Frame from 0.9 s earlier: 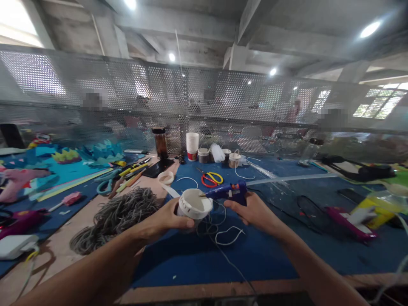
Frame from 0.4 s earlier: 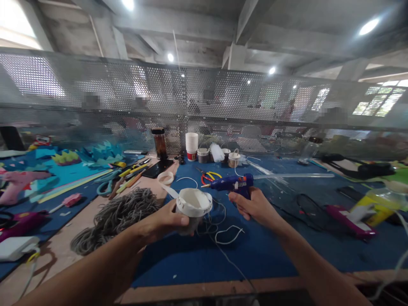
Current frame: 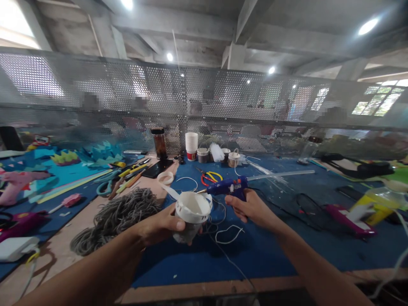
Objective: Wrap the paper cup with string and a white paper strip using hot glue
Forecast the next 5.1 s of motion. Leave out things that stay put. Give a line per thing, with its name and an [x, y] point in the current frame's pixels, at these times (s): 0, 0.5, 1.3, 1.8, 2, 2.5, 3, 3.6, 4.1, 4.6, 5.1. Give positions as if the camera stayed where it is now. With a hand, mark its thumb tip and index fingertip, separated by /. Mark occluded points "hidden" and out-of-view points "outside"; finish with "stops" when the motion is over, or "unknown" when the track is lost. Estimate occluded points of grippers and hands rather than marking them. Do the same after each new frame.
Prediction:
paper cup with white paper strip: [191, 214] [192, 214] [191, 203] [188, 197] [187, 197] [184, 193] [184, 193] [188, 200] stops
blue hot glue gun: [232, 187] [230, 192] [238, 184] [237, 189] [234, 192] [239, 186] [237, 189] [225, 205] stops
left hand: [185, 227]/[204, 213] [188, 228]/[205, 210] [195, 217]/[197, 191] [195, 211]/[192, 184] [195, 210]/[188, 181] [196, 206]/[186, 182] [196, 203]/[188, 187] [201, 213]/[193, 192] stops
right hand: [225, 196]/[232, 209] [223, 202]/[232, 210] [229, 192]/[241, 210] [226, 198]/[230, 207] [224, 201]/[224, 204] [226, 196]/[229, 203] [226, 197]/[227, 205] [221, 212]/[222, 207] [222, 210]/[223, 207] stops

